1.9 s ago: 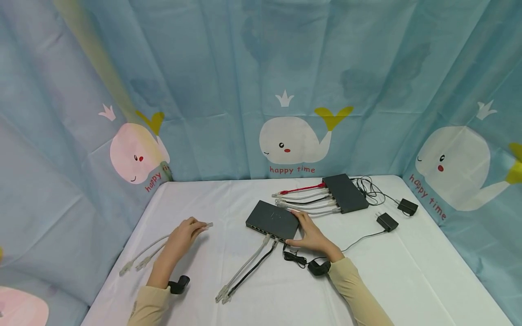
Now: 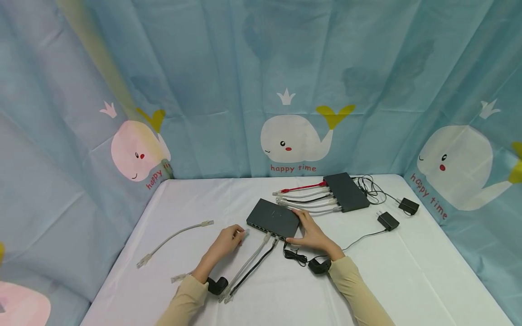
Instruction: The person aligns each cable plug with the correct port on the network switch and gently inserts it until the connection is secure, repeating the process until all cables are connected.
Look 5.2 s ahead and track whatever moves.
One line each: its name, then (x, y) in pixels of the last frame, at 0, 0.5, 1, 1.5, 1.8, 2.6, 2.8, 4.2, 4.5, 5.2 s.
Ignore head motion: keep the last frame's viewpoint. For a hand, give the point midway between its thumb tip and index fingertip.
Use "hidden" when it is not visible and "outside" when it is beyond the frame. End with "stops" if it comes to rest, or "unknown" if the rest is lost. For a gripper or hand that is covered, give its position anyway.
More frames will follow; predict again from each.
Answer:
gray ethernet cable: (186, 274) (224, 261) (257, 233) (247, 252) (248, 255) (245, 259) (245, 261) (243, 258) (238, 264) (238, 264)
left hand: (239, 235) (248, 236) (252, 236) (254, 237) (255, 237) (255, 235) (255, 234) (253, 234) (244, 233) (218, 225)

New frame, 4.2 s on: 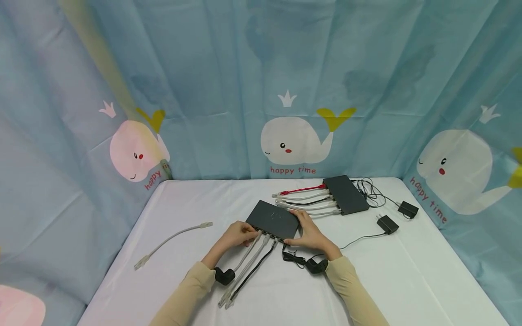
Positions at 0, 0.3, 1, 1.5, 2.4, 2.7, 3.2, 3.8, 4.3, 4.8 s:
gray ethernet cable: (170, 238) (170, 238) (170, 238) (170, 238) (163, 242) (205, 223) (212, 219) (218, 217) (232, 223) (213, 260)
left hand: (252, 237) (243, 235) (218, 227) (205, 224) (196, 225) (198, 225) (203, 222) (211, 222) (226, 228) (235, 232)

